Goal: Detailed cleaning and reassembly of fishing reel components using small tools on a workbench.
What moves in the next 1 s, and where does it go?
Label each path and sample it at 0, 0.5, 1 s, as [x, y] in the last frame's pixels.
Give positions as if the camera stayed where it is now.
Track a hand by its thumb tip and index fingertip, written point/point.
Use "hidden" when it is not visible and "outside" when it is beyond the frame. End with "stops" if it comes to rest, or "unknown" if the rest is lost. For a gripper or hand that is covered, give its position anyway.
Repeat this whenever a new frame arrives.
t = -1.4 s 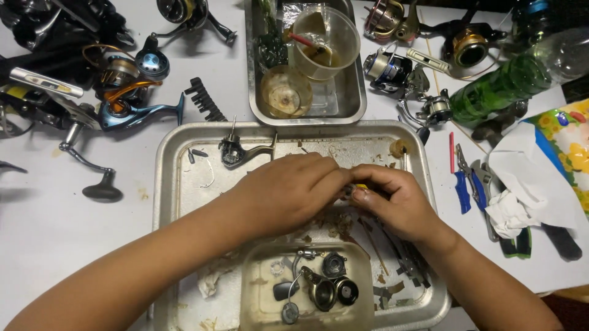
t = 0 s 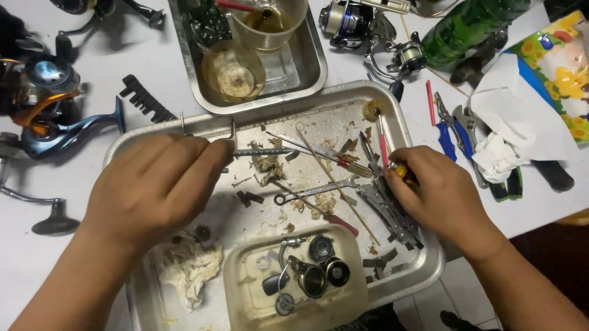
small yellow-handled screwdriver: [399, 169] [428, 154] [429, 156]
thin metal reel shaft: [256, 152] [264, 132] [290, 113]
left hand: [223, 151]/[221, 144] [221, 126]/[237, 121] [253, 115]/[266, 101]
right hand: [389, 175]/[393, 159] [429, 146]/[440, 122] [294, 129]/[288, 110]

